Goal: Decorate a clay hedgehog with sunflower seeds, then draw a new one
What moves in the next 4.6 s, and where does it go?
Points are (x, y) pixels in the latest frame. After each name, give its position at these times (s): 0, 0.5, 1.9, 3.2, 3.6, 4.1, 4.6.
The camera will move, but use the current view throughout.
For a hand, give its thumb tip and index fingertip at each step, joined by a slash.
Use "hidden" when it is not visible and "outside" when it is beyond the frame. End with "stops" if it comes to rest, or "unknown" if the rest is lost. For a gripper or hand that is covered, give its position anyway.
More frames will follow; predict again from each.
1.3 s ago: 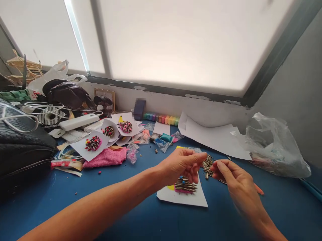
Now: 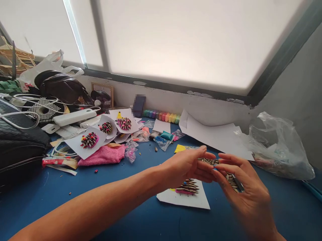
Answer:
left hand: (209, 147)/(220, 160) (178, 152)/(181, 155) (179, 153)/(180, 155) (178, 153)/(181, 156) (176, 141)/(180, 141) (195, 133)/(214, 151) (183, 137)/(184, 138)
right hand: (217, 171)/(214, 169) (198, 179)/(196, 177) (196, 183)/(197, 188) (195, 182)/(193, 184) (204, 174)/(202, 179) (192, 183)/(188, 191) unknown

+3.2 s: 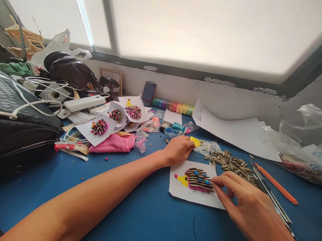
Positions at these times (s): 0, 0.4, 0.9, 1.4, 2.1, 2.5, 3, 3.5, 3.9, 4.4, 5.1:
small clear bag of blue clay: (172, 133) (172, 133) (172, 133) (181, 132) (193, 132) (218, 147) (213, 137) (207, 140) (203, 131) (202, 128) (202, 127)
small clear bag of yellow clay: (198, 143) (198, 143) (198, 143) (198, 143) (198, 143) (198, 143) (198, 143) (198, 143) (198, 143) (198, 143) (192, 138)
left hand: (192, 147)/(194, 150) (191, 135)/(195, 135) (222, 127)/(250, 151) (203, 130)/(202, 132) (187, 136)/(186, 134) (221, 152)/(209, 148) (212, 127)/(201, 137) (211, 129)/(206, 131) (206, 134)/(200, 120) (191, 141)/(195, 142) (188, 132)/(190, 137)
right hand: (215, 182)/(211, 183) (225, 174)/(221, 179) (215, 186)/(208, 193) unknown

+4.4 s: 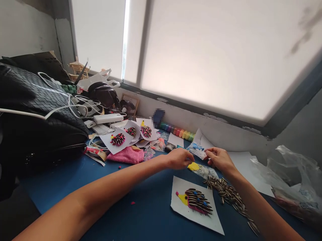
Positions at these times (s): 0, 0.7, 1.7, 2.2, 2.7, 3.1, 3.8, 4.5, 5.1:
paper card with blue-dotted clay hedgehog: (195, 204) (195, 204) (195, 204) (195, 204) (195, 204) (195, 204) (192, 198) (192, 201) (191, 201)
small clear bag of blue clay: (199, 152) (199, 152) (191, 152) (191, 152) hidden hidden hidden hidden hidden
small clear bag of yellow clay: (196, 168) (191, 159) (193, 163) (192, 167) (192, 164) stops
left hand: (190, 162)/(193, 164) (188, 155)/(189, 159) (183, 162)/(190, 162) (189, 166)/(186, 169) (187, 166)/(194, 156) (189, 182)/(187, 180) (185, 176)/(186, 177) (186, 174)/(186, 177) (188, 168)/(187, 170)

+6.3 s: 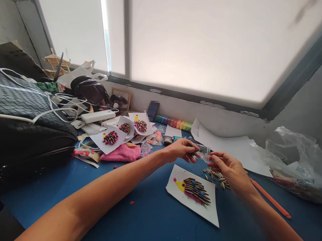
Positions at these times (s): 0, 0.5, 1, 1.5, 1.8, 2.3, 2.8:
small black clay piece: hidden hidden hidden hidden hidden (208, 159) (216, 190)
left hand: (198, 149)/(199, 150) (200, 151)/(200, 152) (203, 154)/(203, 153) (206, 153)/(204, 158) (205, 149)/(205, 158) (184, 150)/(190, 148) (190, 171)/(188, 170)
right hand: (210, 152)/(209, 155) (203, 154)/(208, 158) (205, 153)/(206, 154) (202, 155)/(201, 153) (204, 153)/(203, 156) (208, 158)/(209, 160) (216, 191)/(216, 193)

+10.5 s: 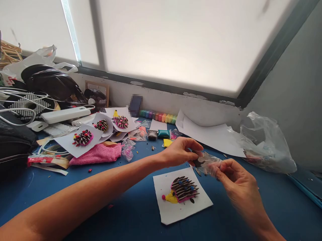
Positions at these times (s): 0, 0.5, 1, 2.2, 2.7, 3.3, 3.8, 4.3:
small clear bag of black clay: (205, 163) (203, 163) (203, 165) (202, 167) (199, 158) hidden hidden hidden
small black clay piece: hidden hidden hidden hidden (213, 166) (216, 165) (209, 171) (202, 161)
left hand: (198, 159)/(204, 153) (198, 166)/(207, 156) (198, 169)/(206, 162) (205, 167)/(202, 156) (193, 152)/(193, 146) (200, 160)/(205, 163) (215, 175)/(211, 179) (207, 156)/(202, 164)
right hand: (210, 165)/(218, 172) (206, 168)/(203, 168) (207, 167)/(200, 165) (206, 172)/(202, 168) (213, 166)/(214, 166) (216, 165)/(214, 165) (211, 170)/(210, 168) (210, 171)/(203, 160)

